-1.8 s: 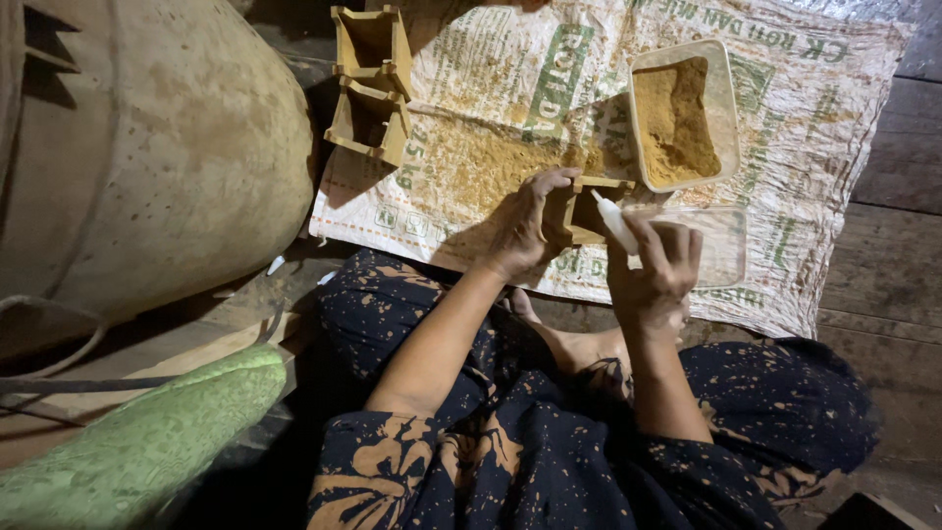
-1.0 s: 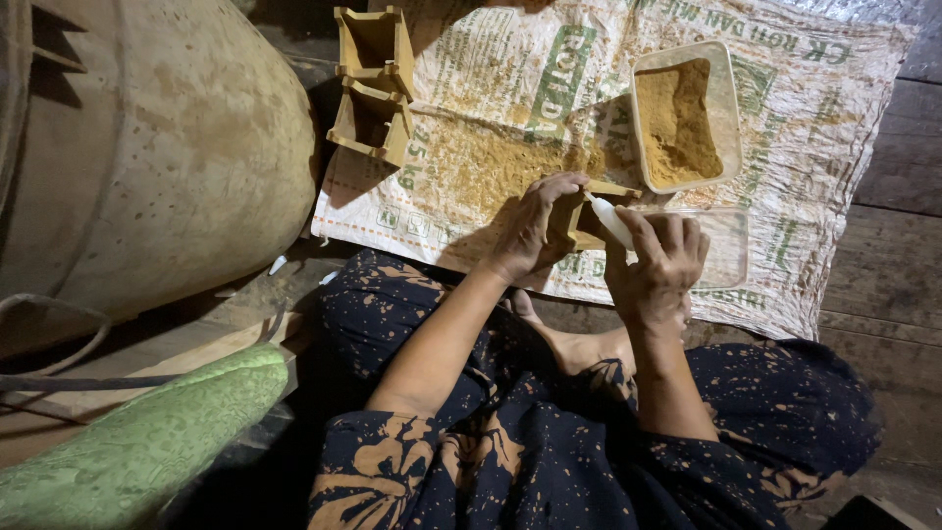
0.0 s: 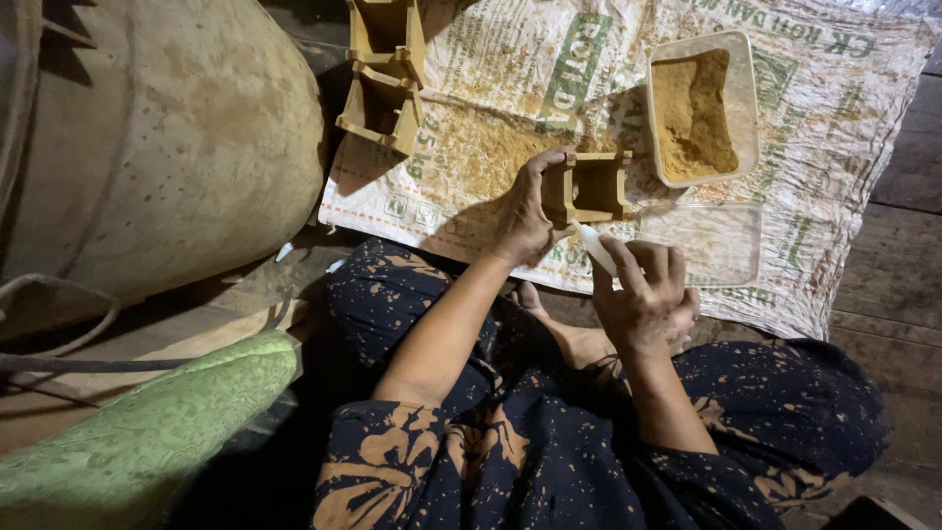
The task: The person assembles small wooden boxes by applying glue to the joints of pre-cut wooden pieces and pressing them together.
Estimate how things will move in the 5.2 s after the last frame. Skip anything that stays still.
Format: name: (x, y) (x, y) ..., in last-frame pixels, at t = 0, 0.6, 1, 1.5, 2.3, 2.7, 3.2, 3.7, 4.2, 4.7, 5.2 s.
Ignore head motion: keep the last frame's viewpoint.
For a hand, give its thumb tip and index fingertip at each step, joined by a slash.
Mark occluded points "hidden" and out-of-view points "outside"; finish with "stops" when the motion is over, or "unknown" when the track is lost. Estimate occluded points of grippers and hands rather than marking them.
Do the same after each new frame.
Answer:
small white glue bottle: (596, 249) (605, 248) (721, 242) (710, 244) (654, 216) stops
small wooden box: (592, 188) (590, 188) (571, 182) (568, 180) (539, 186) (571, 166) (844, 9) (799, 11) stops
small wooden box: (386, 29) (386, 29) (386, 29) (386, 29) (386, 29) (386, 29) (386, 29) (386, 29) (399, 23) outside outside
left hand: (581, 230)/(564, 159) (583, 223)/(562, 157) (571, 226)/(549, 145) (577, 221)/(541, 143) (526, 173)/(514, 132) (558, 200)/(515, 124) (535, 161)/(506, 110) (538, 160)/(521, 126) (522, 169)/(510, 138) (538, 167)/(525, 135) (538, 167)/(526, 135)
right hand: (596, 253)/(605, 238) (609, 252)/(610, 239) (707, 241)/(734, 240) (709, 260)/(733, 248) (606, 207)/(626, 178) (598, 195)/(588, 190) (829, 26)/(854, 30) (600, 25)/(616, 1) (415, 73)/(414, 68) (640, 71)/(659, 32) (704, 55)/(709, 39)

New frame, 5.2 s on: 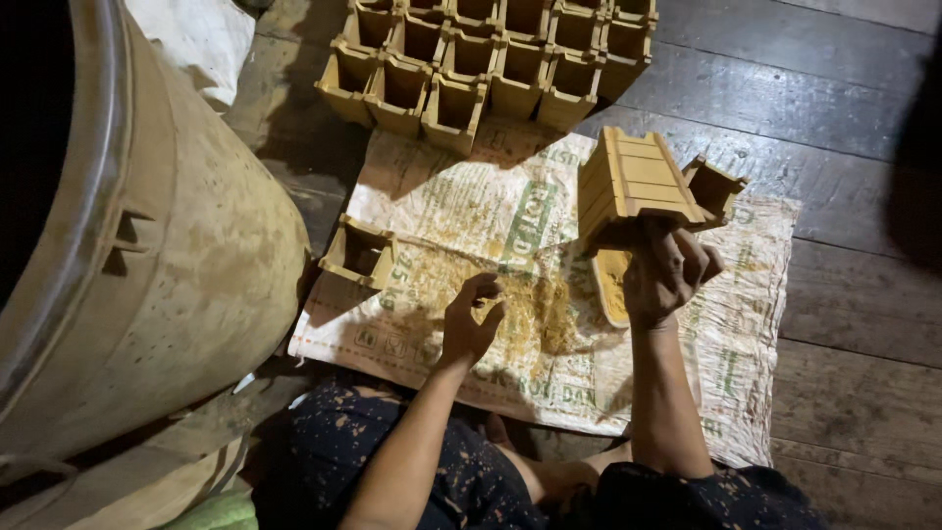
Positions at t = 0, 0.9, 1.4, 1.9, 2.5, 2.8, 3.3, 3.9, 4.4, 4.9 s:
small wooden box: (358, 253) (358, 253) (396, 250) (803, 260) (754, 205) (749, 220) stops
small wooden box: (453, 113) (453, 113) (453, 113) (453, 113) (453, 113) (453, 113) (474, 130) (506, 292) (507, 300) (535, 299)
left hand: (505, 305)/(494, 277) (508, 307)/(504, 280) (507, 313)/(499, 287) (512, 308)/(507, 287) (516, 308)/(510, 287) (515, 306)/(510, 285) (508, 300)/(500, 280) (516, 320)/(510, 298) (506, 316)/(488, 321) (527, 334)/(515, 317)
right hand: (634, 238)/(637, 226) (554, 183)/(560, 157) (411, 242)/(409, 233) (837, 277)/(854, 272) (776, 195)/(767, 209) (627, 166)/(624, 135) (494, 143)/(490, 144) (532, 317)/(500, 303) (618, 288)/(623, 291) (586, 296)/(586, 301)

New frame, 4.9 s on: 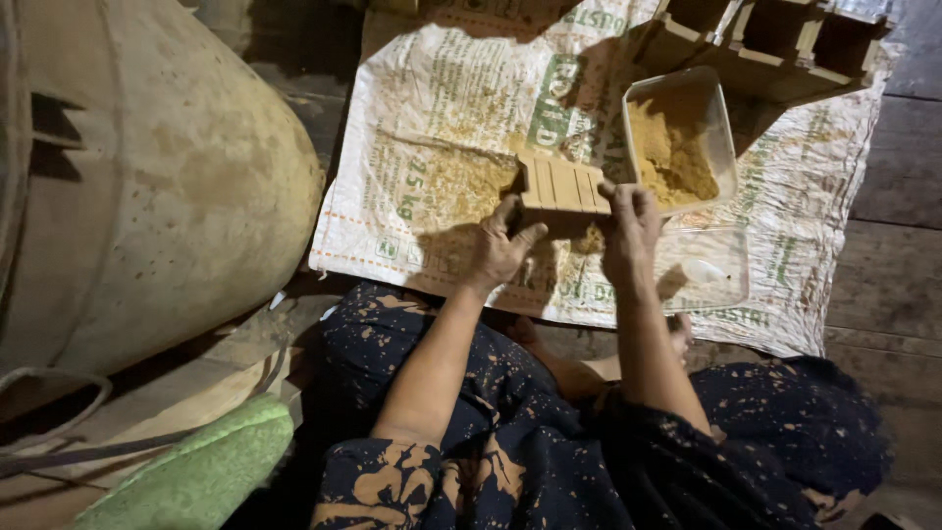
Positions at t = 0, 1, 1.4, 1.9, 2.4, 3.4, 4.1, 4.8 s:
small wooden box: (564, 193) (550, 221) (551, 222) (549, 223) (549, 223) (551, 224) stops
left hand: (554, 232)/(541, 214) (541, 242)/(526, 238) (544, 240)/(525, 240) (541, 241)/(525, 242) (543, 238)/(527, 237) (550, 254)/(525, 232) (554, 255)/(524, 239) (557, 248)/(516, 219)
right hand: (621, 184)/(621, 191) (591, 219)/(600, 210) (586, 221)/(598, 210) (588, 216)/(597, 211) (590, 216)/(598, 212) (590, 219)/(590, 219) (583, 210)/(586, 193) (654, 181)/(650, 187)

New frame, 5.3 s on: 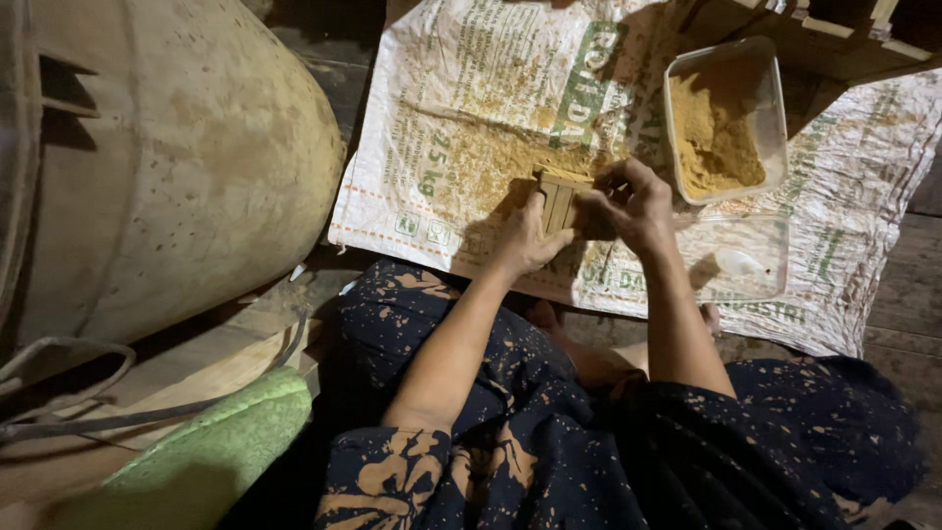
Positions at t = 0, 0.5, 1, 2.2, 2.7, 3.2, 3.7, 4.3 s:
small wooden box: (574, 206) (575, 206) (581, 206) (597, 218) (587, 218) (581, 219) (596, 219) (587, 219)
left hand: (571, 235)/(545, 217) (563, 242)/(543, 222) (580, 234)/(535, 193) (593, 247)/(553, 201) (571, 250)/(559, 216) (564, 256)/(563, 225) (591, 244)/(553, 202) (565, 252)/(561, 226)
right hand: (586, 196)/(599, 182) (607, 164)/(610, 157) (709, 165)/(701, 175) (751, 218)/(754, 199) (595, 201)/(597, 195) (587, 178)/(593, 177) (711, 164)/(710, 182) (574, 199)/(590, 183)

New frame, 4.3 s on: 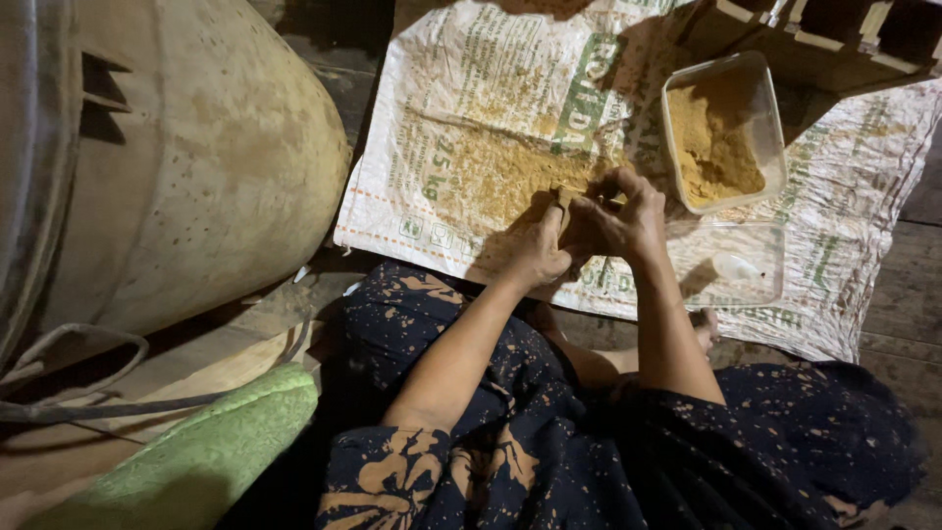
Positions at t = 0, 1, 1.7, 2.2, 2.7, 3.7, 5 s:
left hand: (566, 256)/(562, 230) (592, 244)/(559, 207) (572, 255)/(562, 233) (577, 251)/(560, 228) (589, 247)/(554, 211) (589, 255)/(565, 228) (591, 254)/(568, 222)
right hand: (576, 203)/(591, 188) (734, 173)/(731, 178) (600, 196)/(604, 195) (613, 183)/(612, 172) (710, 172)/(703, 182) (627, 218)/(651, 202) (626, 207)/(636, 201)

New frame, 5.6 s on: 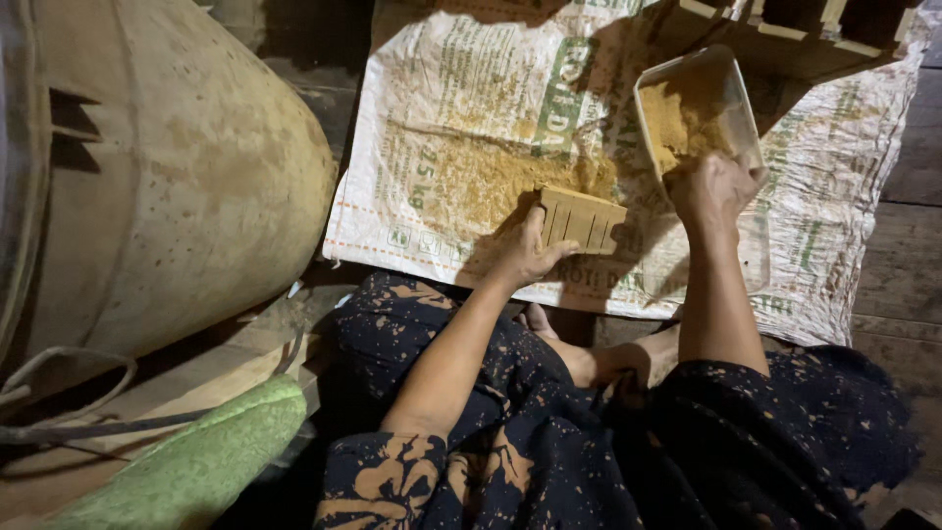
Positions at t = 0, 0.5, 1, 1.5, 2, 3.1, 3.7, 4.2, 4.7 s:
right hand: (685, 162)/(687, 169) (605, 210)/(602, 210) (607, 186)/(604, 178) (679, 163)/(682, 171) (588, 199)/(586, 191) (660, 193)/(661, 195) (613, 210)/(627, 194) (639, 212)/(638, 210) (702, 244)/(753, 236)

